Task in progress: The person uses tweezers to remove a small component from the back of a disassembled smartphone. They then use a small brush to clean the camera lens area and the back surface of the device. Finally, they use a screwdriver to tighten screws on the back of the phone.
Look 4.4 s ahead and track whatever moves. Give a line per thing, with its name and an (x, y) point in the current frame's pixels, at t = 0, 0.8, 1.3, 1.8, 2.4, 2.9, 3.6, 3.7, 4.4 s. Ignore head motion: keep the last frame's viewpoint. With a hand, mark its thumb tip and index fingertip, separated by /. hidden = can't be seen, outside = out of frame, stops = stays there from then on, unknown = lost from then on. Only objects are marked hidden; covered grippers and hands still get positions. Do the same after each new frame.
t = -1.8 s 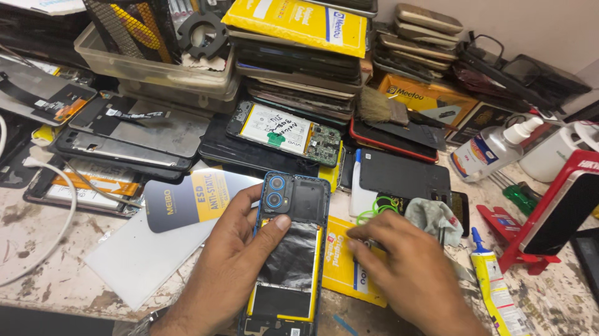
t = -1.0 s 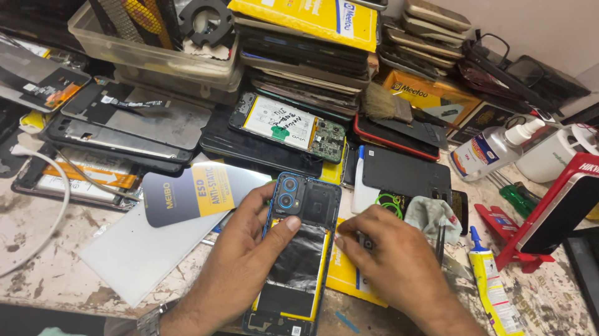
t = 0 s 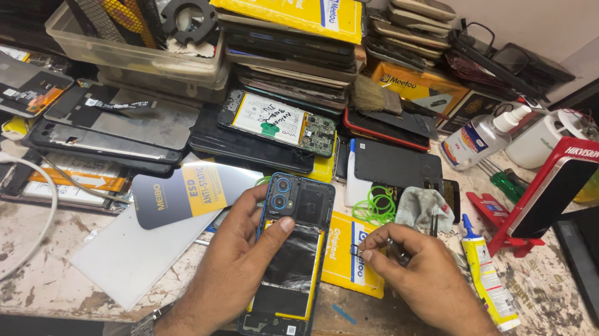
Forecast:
silver precision screwdriver: (398, 252) (392, 267) hidden hidden (390, 277) (388, 272) (386, 264) (392, 270) hidden
left hand: (287, 224)/(285, 192) (287, 225)/(287, 193) (284, 225)/(283, 194) (284, 228)/(282, 194) (285, 235)/(283, 198) (284, 233)/(282, 201) stops
right hand: (364, 252)/(367, 252) (363, 263)/(370, 243) (363, 272)/(358, 255) (361, 263)/(360, 251) (360, 264)/(364, 253) (367, 269)/(359, 253) (357, 258)/(358, 245) (360, 260)/(359, 246) (370, 276)/(354, 249)

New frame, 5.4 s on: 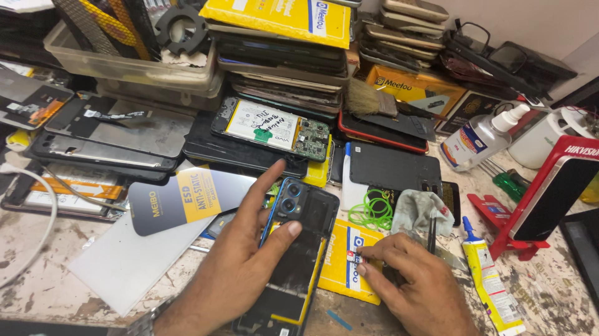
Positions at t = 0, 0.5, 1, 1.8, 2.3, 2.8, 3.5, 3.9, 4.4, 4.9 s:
blue smartphone with back cover removed: (290, 261) (298, 266) (307, 282) (308, 276) (297, 280) (294, 282) (299, 280) (299, 282) (299, 285) (311, 261)
small SIM card tray: (354, 257) (358, 260) (342, 270) (342, 268) (373, 259) (359, 256) (356, 255) (358, 255) (366, 249) (373, 243)
left hand: (293, 226)/(287, 174) (321, 248)/(320, 249) (331, 270)/(322, 276) (334, 268)/(323, 269) (311, 257)/(325, 221) (308, 259)/(322, 223) (312, 265)/(324, 225) (310, 264)/(327, 230) (309, 267)/(329, 237) (309, 261)/(318, 219)
right hand: (366, 271)/(364, 251) (369, 273)/(370, 256) (352, 280)/(356, 263) (351, 276)/(355, 258) (382, 272)/(390, 256) (368, 275)/(375, 257) (364, 270)/(368, 251) (368, 288)/(365, 261) (379, 284)/(364, 266) (378, 246)/(380, 239)

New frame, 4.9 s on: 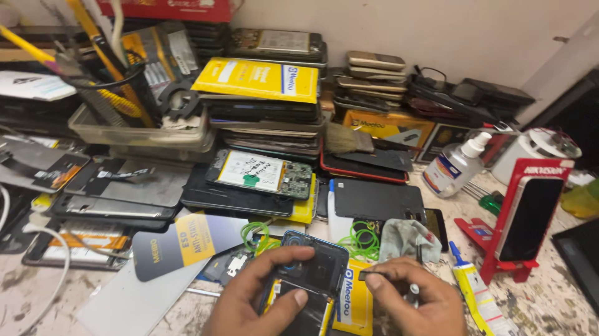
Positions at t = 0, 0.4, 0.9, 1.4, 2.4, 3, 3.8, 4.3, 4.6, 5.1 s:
blue smartphone with back cover removed: (304, 297) (315, 298) (313, 297) (309, 294) (311, 294) (324, 275) (336, 293) (316, 290) (309, 282) (303, 281)
small SIM card tray: (368, 275) (360, 277) (358, 276) (356, 276) (356, 269) (366, 241) (412, 286) (413, 321) (403, 312) (385, 314)
silver precision screwdriver: (413, 293) (407, 286) (406, 287) (406, 286) (395, 279) (419, 252) (477, 288) (488, 322) (456, 305) (427, 290)
left hand: (303, 297)/(309, 254) (311, 305)/(313, 270) (312, 303)/(310, 271) (306, 301)/(303, 267) (311, 299)/(305, 269) (325, 281)/(309, 259) (324, 311)/(329, 289) (309, 334)/(315, 328) (313, 329)/(322, 332) (319, 326)/(321, 332)
right hand: (373, 277)/(374, 271) (368, 275)/(365, 284) (368, 273)/(365, 282) (366, 276)/(362, 282) (357, 269)/(359, 276) (374, 250)/(369, 254) (429, 291)/(409, 281) (433, 328)/(406, 308) (424, 315)/(398, 299) (392, 310)/(378, 286)

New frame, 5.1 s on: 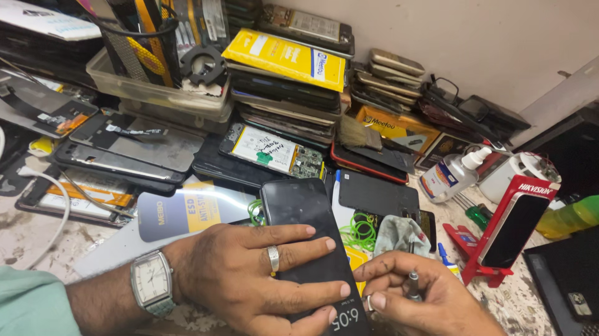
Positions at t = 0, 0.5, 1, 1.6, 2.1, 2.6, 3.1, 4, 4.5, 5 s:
blue smartphone with back cover removed: (313, 259) (309, 268) (306, 266) (303, 267) (302, 267) (302, 267) (299, 265) (310, 270) (312, 275) (322, 283)
small SIM card tray: (370, 302) (358, 316) (352, 317) (353, 320) (352, 318) (350, 321) (346, 317) outside hidden hidden
silver precision screwdriver: (412, 285) (399, 290) (393, 286) (386, 287) (389, 293) (385, 289) (381, 289) (392, 306) (404, 335) (404, 316)
left hand: (322, 302)/(328, 306) (307, 318)/(321, 320) (311, 316)/(319, 310) (308, 314)/(316, 314) (304, 310)/(309, 317) (305, 311)/(310, 315) (303, 313)/(311, 310) (310, 318)/(320, 298) (296, 325)/(317, 321) outside/(320, 335)
right hand: (377, 299)/(366, 277) (364, 313)/(360, 307) (357, 313)/(354, 306) (359, 314)/(355, 307) (356, 312)/(352, 310) (353, 326)/(351, 311) (348, 324)/(347, 313) outside/(368, 318) outside/(362, 324) outside

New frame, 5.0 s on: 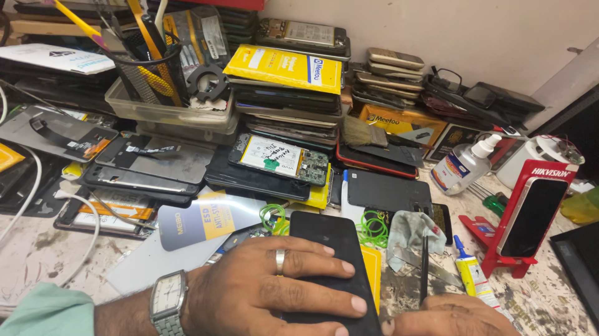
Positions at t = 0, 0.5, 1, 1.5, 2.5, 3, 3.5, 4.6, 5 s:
blue smartphone with back cover removed: (332, 280) (338, 302) (338, 284) (337, 285) (330, 282) (329, 283) (308, 274) (321, 270) (329, 273)
silver precision screwdriver: (422, 311) (423, 297) (423, 285) (435, 299) (396, 270) (398, 272) (436, 258) (482, 276) (513, 299)
left hand: (311, 335)/(333, 330) (325, 316)/(338, 288) (329, 291)/(342, 246) (329, 287)/(333, 239) (328, 276)/(337, 243) (326, 278)/(335, 244) (308, 260)/(317, 232) (324, 246)/(330, 213) (329, 263)/(343, 224)
right hand: outside (423, 330)/(417, 321) (390, 285)/(390, 280) (389, 282)/(392, 278) (372, 262)/(360, 260) (375, 267)/(366, 255) (411, 254)/(410, 243) (475, 274)/(474, 253) (517, 306)/(496, 293)

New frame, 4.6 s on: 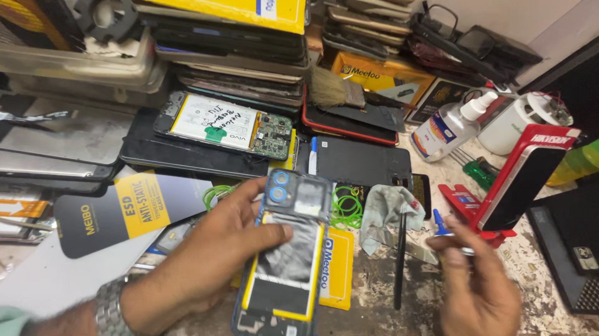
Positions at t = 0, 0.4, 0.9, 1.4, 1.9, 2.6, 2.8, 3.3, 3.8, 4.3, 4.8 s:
blue smartphone with back cover removed: (285, 257) (295, 260) (290, 269) (295, 268) (302, 257) (305, 261) (304, 260) (303, 266) (288, 232) stops
silver precision screwdriver: (459, 250) (481, 261) (498, 289) (463, 304) (419, 285) (402, 289) (402, 288) (414, 284) (405, 257) (368, 215) (354, 206)
left hand: (289, 231)/(297, 188) (295, 248)/(311, 201) (295, 263)/(319, 212) (304, 274)/(330, 222) (325, 260)/(331, 252) (326, 260)/(331, 259) (325, 261)/(328, 260) (326, 259)/(331, 256) (286, 243)/(302, 199) (287, 247)/(299, 187) (286, 245)/(299, 189)
right hand: (452, 249)/(452, 225) (484, 269)/(465, 256) (501, 283)/(494, 276) (452, 294)/(488, 291) (458, 289)/(416, 273) (438, 290)/(402, 274) (442, 289)/(406, 272) (446, 286)/(416, 270) (407, 256)/(424, 244) (364, 222)/(379, 211) (359, 222)/(363, 208)

